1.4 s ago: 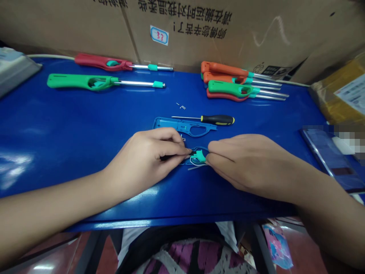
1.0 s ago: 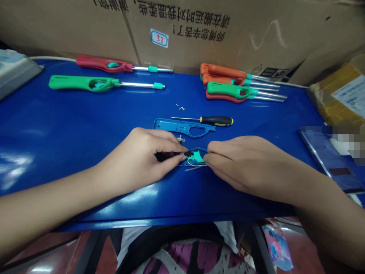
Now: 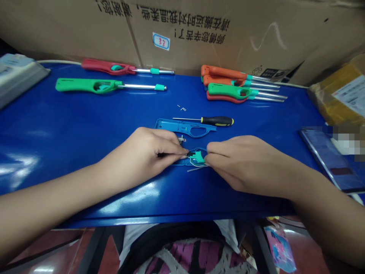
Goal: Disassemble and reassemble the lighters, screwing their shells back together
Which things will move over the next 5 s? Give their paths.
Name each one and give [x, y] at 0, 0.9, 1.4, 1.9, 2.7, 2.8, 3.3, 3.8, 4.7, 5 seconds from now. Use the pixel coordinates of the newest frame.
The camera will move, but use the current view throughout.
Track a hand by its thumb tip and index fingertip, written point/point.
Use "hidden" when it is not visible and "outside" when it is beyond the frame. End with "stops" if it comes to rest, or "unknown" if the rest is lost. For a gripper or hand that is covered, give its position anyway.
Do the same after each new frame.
left hand: [187, 157]/[192, 158] [188, 157]/[198, 155] [191, 159]/[196, 155] [190, 160]/[192, 155] [189, 170]/[192, 157] [190, 170]/[191, 157] [190, 169]/[192, 158] [187, 165]/[201, 153] [188, 164]/[194, 154] [188, 164]/[196, 154]
right hand: [215, 163]/[218, 170] [216, 166]/[223, 174] [216, 166]/[221, 173] [214, 168]/[220, 174] [218, 168]/[220, 176] [219, 168]/[219, 176] [219, 166]/[216, 174] [211, 160]/[211, 167] [223, 155]/[224, 156] [215, 158]/[215, 160]

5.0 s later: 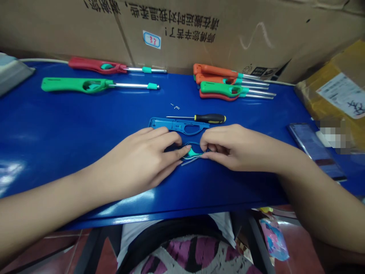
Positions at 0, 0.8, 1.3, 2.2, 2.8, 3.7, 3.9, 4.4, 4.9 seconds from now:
lighter gas cartridge: [175, 137] [175, 137] [175, 137] [175, 137] [175, 137] [175, 137] [175, 137] [175, 137] [160, 135]
left hand: [182, 161]/[190, 151] [179, 161]/[191, 156] [179, 163]/[187, 159] [179, 161]/[183, 160] [178, 162]/[184, 159] [177, 162]/[188, 158] [179, 160]/[186, 156] [180, 160]/[181, 157] [168, 142]/[168, 137]
right hand: [208, 154]/[208, 156] [207, 154]/[207, 156] [208, 155]/[208, 154] [205, 152]/[210, 155] [214, 155]/[206, 156] [212, 152]/[207, 159] [210, 154]/[208, 163] [195, 155]/[194, 159] [195, 155]/[190, 157]

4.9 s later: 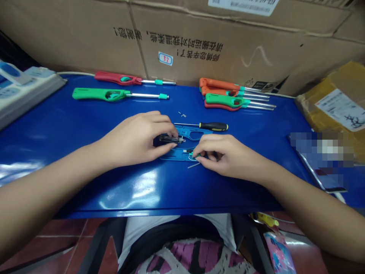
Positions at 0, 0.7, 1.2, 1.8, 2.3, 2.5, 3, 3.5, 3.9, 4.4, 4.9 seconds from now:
lighter gas cartridge: [169, 139] [170, 146] [171, 144] [178, 150] [178, 149] [178, 150] stops
left hand: [176, 146]/[176, 141] [173, 147]/[178, 146] [179, 151]/[181, 149] [187, 157]/[192, 151] [187, 154]/[191, 154] [188, 154]/[191, 155] [187, 155]/[191, 155] [187, 156]/[191, 156] [187, 157]/[192, 157] stops

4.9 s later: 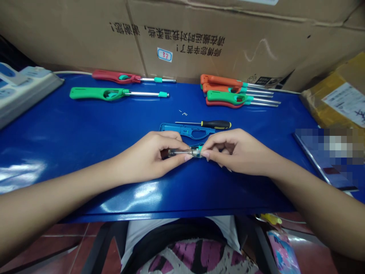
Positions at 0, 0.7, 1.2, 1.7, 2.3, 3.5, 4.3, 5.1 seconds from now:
left hand: [191, 158]/[196, 158] [190, 157]/[196, 156] [190, 157]/[196, 157] [191, 154]/[197, 152] [190, 154]/[197, 153] [186, 153]/[194, 150] [183, 154]/[186, 151] [184, 154]/[186, 152]
right hand: [203, 154]/[204, 160] [201, 152]/[201, 154] [200, 151]/[201, 155] [199, 152]/[198, 153] [202, 150]/[198, 154] [201, 154]/[198, 153] [206, 155]/[199, 147] [204, 150]/[197, 146]

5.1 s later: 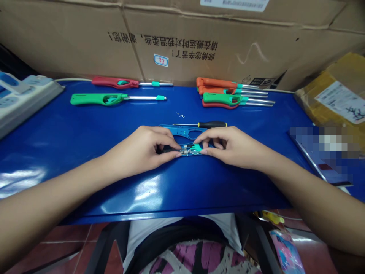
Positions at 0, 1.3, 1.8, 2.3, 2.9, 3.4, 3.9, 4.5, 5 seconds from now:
blue lighter shell half: [182, 132] [182, 132] [182, 132] [182, 132] [182, 132] [182, 132] [182, 132] [185, 131] [189, 123]
lighter gas cartridge: [172, 150] [179, 145] [178, 145] [178, 147] hidden hidden hidden [179, 150] [174, 148]
left hand: [181, 155]/[184, 152] [179, 155]/[192, 153] [179, 154]/[195, 153] [179, 156]/[194, 153] [180, 155]/[192, 154] [180, 156]/[194, 154] [183, 155]/[193, 152] [177, 152]/[180, 152] [173, 135]/[182, 119]
right hand: [201, 150]/[195, 146] [204, 150]/[202, 153] [203, 151]/[202, 155] [202, 152]/[201, 155] [200, 154]/[202, 154] [209, 152]/[201, 154] [209, 143]/[200, 142] [207, 140]/[205, 139] [205, 128]/[212, 129]

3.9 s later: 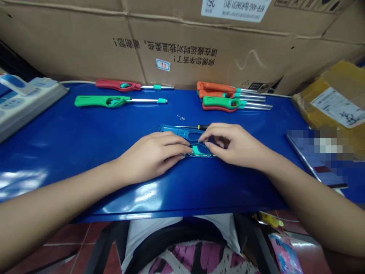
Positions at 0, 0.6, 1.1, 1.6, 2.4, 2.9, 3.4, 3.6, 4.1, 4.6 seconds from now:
blue lighter body with green trigger: [197, 151] [198, 153] [196, 153] [196, 153] [193, 156] [192, 157] [191, 151] [192, 148] [190, 143] [193, 142]
blue lighter shell half: [184, 133] [185, 133] [190, 126] [187, 144] [188, 150] [187, 151] [186, 147] [187, 144] [186, 139] [187, 137]
left hand: [183, 157]/[193, 153] [178, 154]/[180, 153] [174, 137]/[183, 122] [177, 152]/[180, 140] [180, 158]/[184, 145] [180, 159]/[183, 147] [179, 154]/[184, 144] [181, 152]/[182, 145] [175, 145]/[180, 140] [183, 130]/[187, 137]
right hand: [208, 145]/[200, 144] [206, 142]/[205, 141] [205, 130]/[212, 131] [205, 142]/[201, 136] [204, 159]/[196, 146] [203, 160]/[196, 146] [202, 155]/[194, 144] [203, 150]/[199, 146] [203, 147]/[205, 143] [208, 143]/[199, 133]

